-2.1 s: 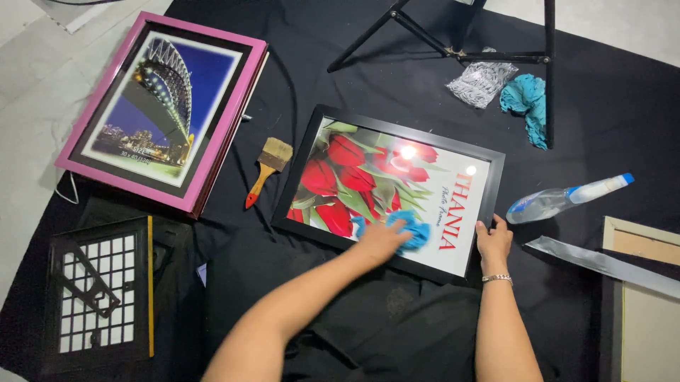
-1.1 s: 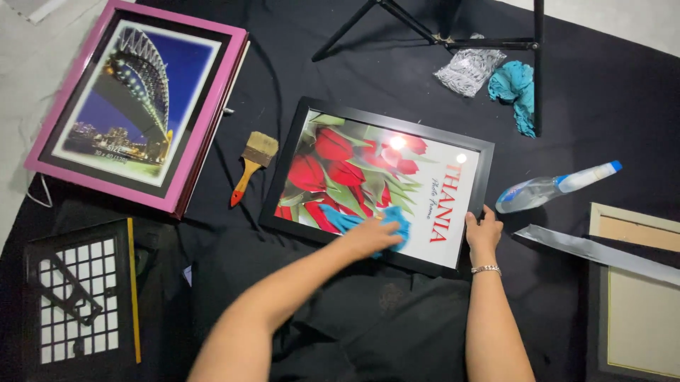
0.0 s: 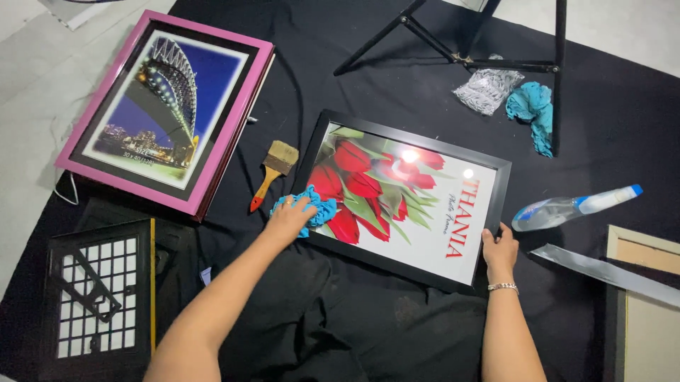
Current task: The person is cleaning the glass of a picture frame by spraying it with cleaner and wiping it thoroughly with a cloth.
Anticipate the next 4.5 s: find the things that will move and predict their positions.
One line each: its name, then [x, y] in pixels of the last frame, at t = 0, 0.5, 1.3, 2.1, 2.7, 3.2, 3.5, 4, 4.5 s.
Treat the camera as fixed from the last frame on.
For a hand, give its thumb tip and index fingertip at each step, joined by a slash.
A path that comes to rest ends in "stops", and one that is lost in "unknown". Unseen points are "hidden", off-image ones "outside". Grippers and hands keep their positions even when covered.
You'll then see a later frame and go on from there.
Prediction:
blue wiping cloth: [307, 209] [323, 181] [335, 143] [328, 210] [353, 154] [361, 196] [372, 230] [395, 168] [406, 201]
left hand: [299, 213]/[312, 212] [319, 181]/[329, 175] [344, 148]/[350, 134] [330, 228]/[345, 217] [383, 150]/[377, 138] [374, 216]/[387, 207] [380, 248]/[391, 244] [407, 172]/[419, 165] [428, 220]/[439, 216]

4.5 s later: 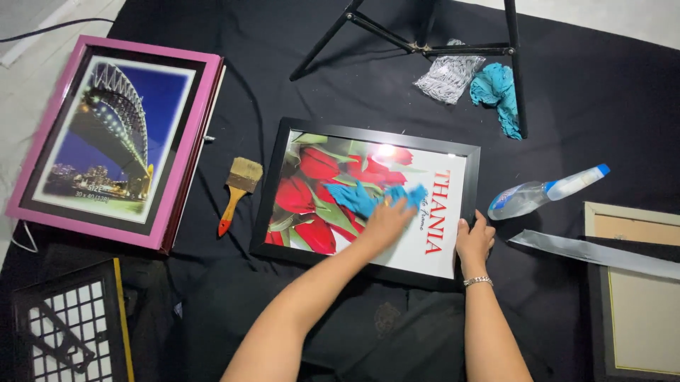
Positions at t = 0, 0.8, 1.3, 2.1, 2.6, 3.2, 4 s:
blue wiping cloth: [380, 199] [398, 171] [412, 217] [426, 172] [431, 177] [412, 251] [278, 208]
left hand: [405, 216]/[416, 211] [419, 169]/[425, 159] [437, 244]/[446, 234] [445, 166]/[451, 162] [451, 185]/[459, 176] [422, 274]/[429, 272] [286, 227]/[293, 219]

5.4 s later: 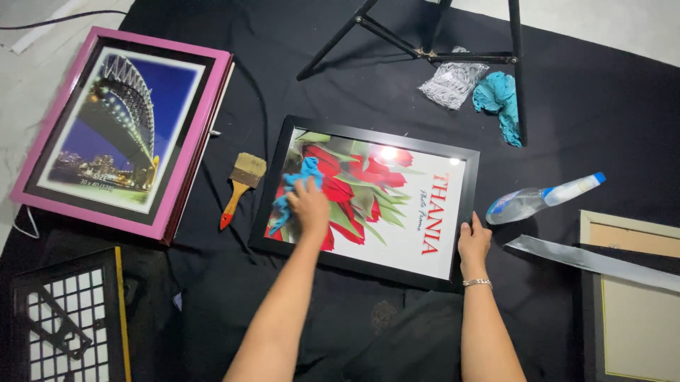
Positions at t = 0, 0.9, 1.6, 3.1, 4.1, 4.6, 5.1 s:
blue wiping cloth: [300, 185] [348, 172] [385, 175] [351, 158] [427, 260] [391, 251] [283, 220]
left hand: [315, 194]/[312, 180] [350, 184]/[358, 177] [401, 189]/[406, 177] [371, 163]/[368, 150] [433, 283]/[442, 277] [392, 271]/[401, 265] [276, 246]/[289, 231]

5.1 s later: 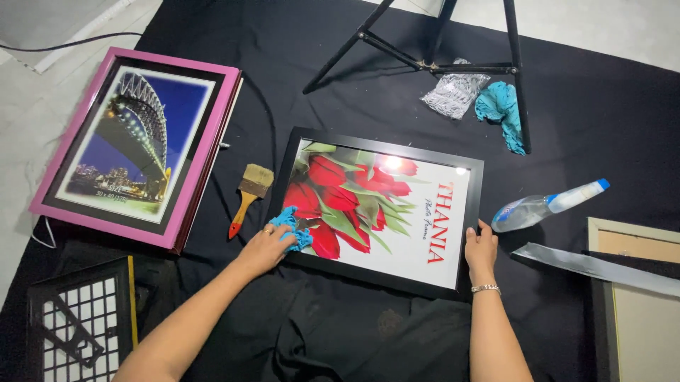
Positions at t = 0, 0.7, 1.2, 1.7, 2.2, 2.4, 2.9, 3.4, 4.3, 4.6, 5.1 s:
blue wiping cloth: [288, 228] [310, 150] [355, 159] [438, 178] [431, 258] [413, 260] [293, 216] [354, 218] [306, 184] [301, 179] [413, 195]
left hand: [281, 254]/[293, 240] [313, 164]/[314, 151] [373, 168]/[374, 159] [453, 194]/[458, 187] [440, 283]/[445, 279] [419, 280]/[423, 277] [294, 235]/[303, 223] [367, 236]/[374, 225] [308, 189]/[309, 184] [318, 196]/[304, 183] [433, 218]/[431, 209]

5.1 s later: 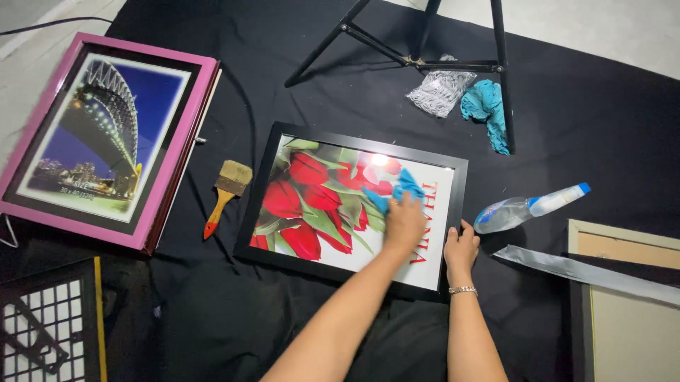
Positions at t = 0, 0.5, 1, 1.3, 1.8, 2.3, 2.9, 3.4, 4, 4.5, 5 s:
blue wiping cloth: [398, 192] [407, 189] [294, 144] [317, 146] [424, 168] [442, 187] [419, 271] [438, 209] [436, 183] [413, 240] [404, 251]
left hand: [418, 215]/[416, 206] [398, 197]/[399, 197] [294, 155]/[291, 147] [320, 155]/[320, 153] [428, 182]/[429, 182] [443, 206]/[446, 199] [418, 288]/[419, 286] [431, 213]/[432, 213] [434, 192]/[444, 186] [408, 258]/[423, 246] [400, 262]/[415, 257]
right hand: [456, 228]/[463, 223] [459, 230]/[465, 225] [458, 229]/[464, 224] [457, 229]/[463, 225] [457, 230]/[463, 225] [459, 231]/[464, 226] [457, 232]/[463, 225] [455, 232]/[461, 225] [457, 232]/[463, 226] [456, 231]/[460, 224] [427, 260]/[447, 242]

